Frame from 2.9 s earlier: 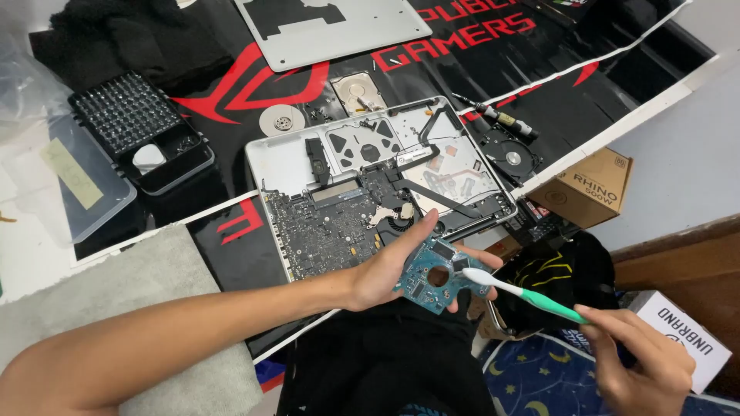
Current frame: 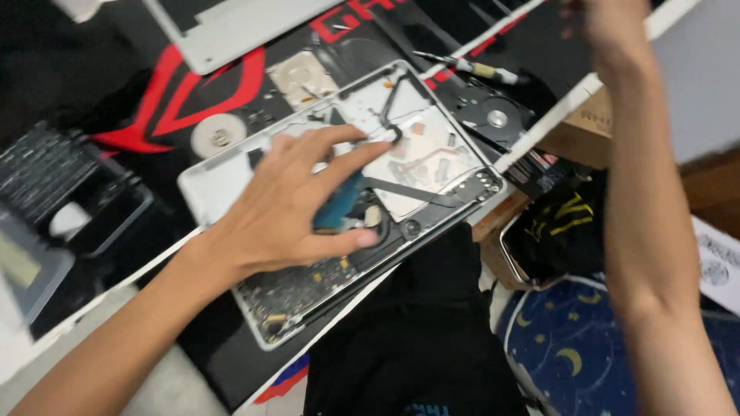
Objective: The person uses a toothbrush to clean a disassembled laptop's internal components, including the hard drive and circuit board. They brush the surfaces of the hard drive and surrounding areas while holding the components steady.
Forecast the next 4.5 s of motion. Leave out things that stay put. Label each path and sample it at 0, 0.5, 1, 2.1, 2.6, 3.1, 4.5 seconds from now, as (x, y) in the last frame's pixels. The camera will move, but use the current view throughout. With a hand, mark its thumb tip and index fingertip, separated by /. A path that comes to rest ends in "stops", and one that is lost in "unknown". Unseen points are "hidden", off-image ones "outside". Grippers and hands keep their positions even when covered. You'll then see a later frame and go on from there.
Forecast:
blue hard drive circuit board: (340, 202) (305, 181) (299, 185) (321, 184) (321, 188) stops
black hard drive casing: (491, 113) (491, 113) (491, 113) (491, 113) (491, 113) (491, 113) (408, 165)
left hand: (371, 234)/(387, 146) (344, 227)/(356, 125) (334, 236)/(345, 140) (345, 214)/(341, 139) (343, 214)/(340, 144) (347, 214)/(344, 148) (342, 232)/(343, 147)

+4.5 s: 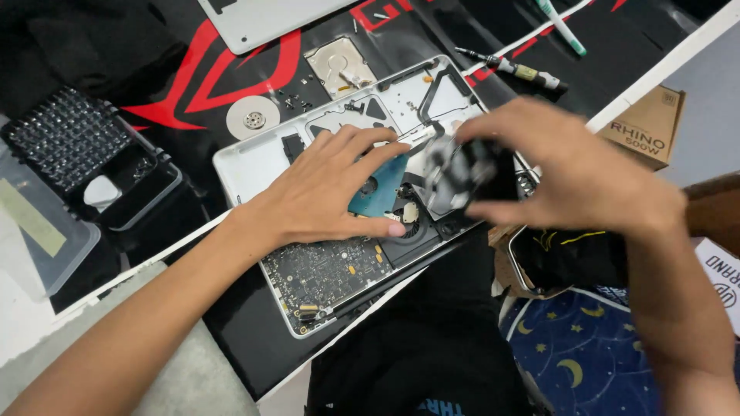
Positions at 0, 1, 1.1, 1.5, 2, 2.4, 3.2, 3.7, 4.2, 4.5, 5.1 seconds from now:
green and white toothbrush: (560, 24) (560, 24) (560, 24) (560, 24) (560, 24) (560, 24) (542, 9) (554, 2) stops
blue hard drive circuit board: (378, 187) (392, 171) (393, 171) (391, 172) (369, 174) stops
black hard drive casing: (468, 173) (481, 187) (483, 187) (452, 242) (397, 238) stops
left hand: (402, 231)/(407, 149) (411, 232)/(407, 183) (413, 230)/(400, 193) (408, 216)/(411, 185) (412, 290)/(389, 181) (391, 279)/(367, 213) (385, 284)/(369, 214) stops
right hand: (474, 216)/(455, 138) (489, 236)/(469, 163) (493, 238)/(472, 163) (466, 281)/(438, 230) (414, 273)/(403, 225) (421, 282)/(395, 212) (577, 25)/(575, 25) (587, 22)/(575, 17) (585, 17)/(572, 22) stops

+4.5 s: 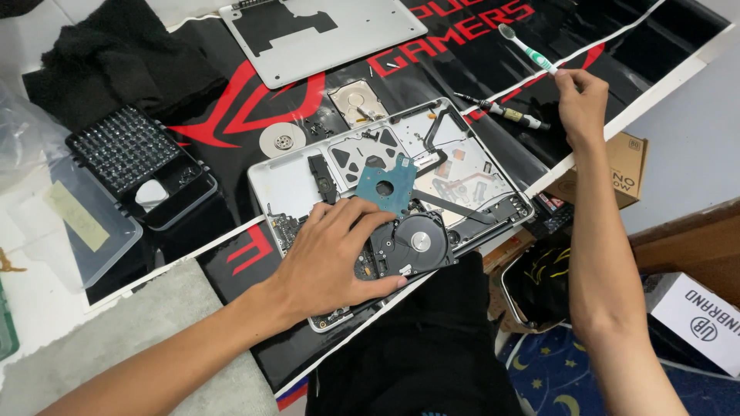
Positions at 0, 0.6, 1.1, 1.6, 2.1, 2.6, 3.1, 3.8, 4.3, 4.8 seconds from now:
green and white toothbrush: (536, 58) (536, 59) (534, 59) (533, 59) (533, 62) (532, 63) (532, 63) (551, 54) (520, 164) (460, 223)
right hand: (559, 70)/(549, 75) (559, 71)/(550, 78) (558, 71)/(549, 79) (557, 72)/(550, 78) (556, 72)/(549, 80) (556, 72)/(548, 79) (556, 73)/(548, 82) (564, 80)/(564, 70) (568, 155)/(568, 138) (495, 215)/(499, 207)

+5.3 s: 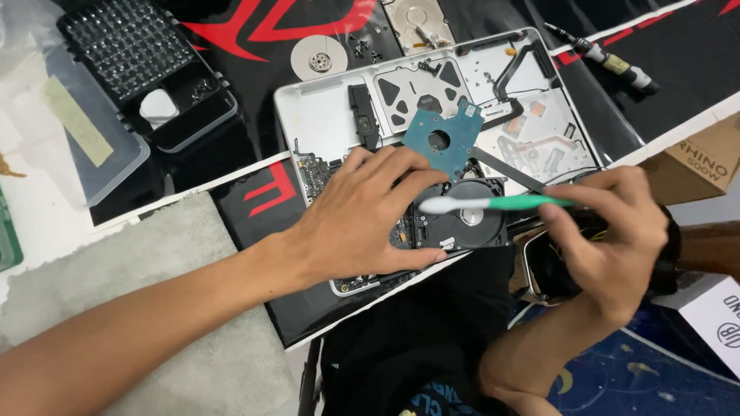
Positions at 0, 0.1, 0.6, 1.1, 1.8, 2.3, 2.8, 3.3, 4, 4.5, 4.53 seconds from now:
green and white toothbrush: (504, 203) (498, 212) (517, 206) (519, 192) (504, 199) (517, 196) (515, 200) (507, 207) (509, 218) stops
right hand: (542, 199)/(551, 185) (539, 206)/(545, 193) (560, 200)/(566, 189) (562, 192)/(571, 179) (543, 200)/(553, 185) (554, 198)/(566, 183) (556, 200)/(565, 189) (535, 207)/(552, 196) (541, 218)/(554, 204) stops

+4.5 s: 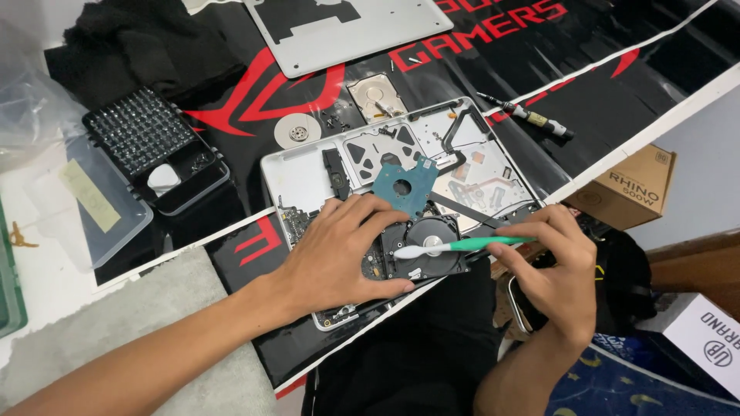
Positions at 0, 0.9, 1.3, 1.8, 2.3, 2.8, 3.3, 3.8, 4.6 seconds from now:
green and white toothbrush: (465, 245) (458, 248) (458, 248) (450, 247) (447, 259) (451, 258) (453, 254) (443, 261) (448, 246)
right hand: (488, 243)/(497, 231) (482, 247)/(490, 234) (481, 248)/(489, 234) (474, 247)/(481, 234) (469, 255)/(477, 242) (475, 253)/(483, 241) (479, 249)/(484, 238) (465, 257)/(473, 243) (472, 244)/(481, 233)

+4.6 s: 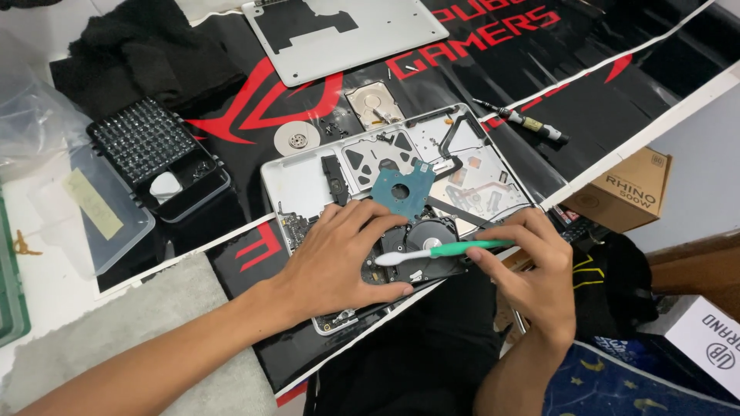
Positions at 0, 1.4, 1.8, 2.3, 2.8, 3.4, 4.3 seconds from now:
green and white toothbrush: (445, 250) (457, 245) (460, 262) (463, 261) (470, 256) (474, 240) (509, 232)
right hand: (469, 247)/(478, 236) (481, 243)/(488, 232) (484, 257)/(489, 248) (487, 258)/(493, 247) (494, 253)/(501, 243) (498, 239)/(505, 228) (533, 235)/(542, 227)

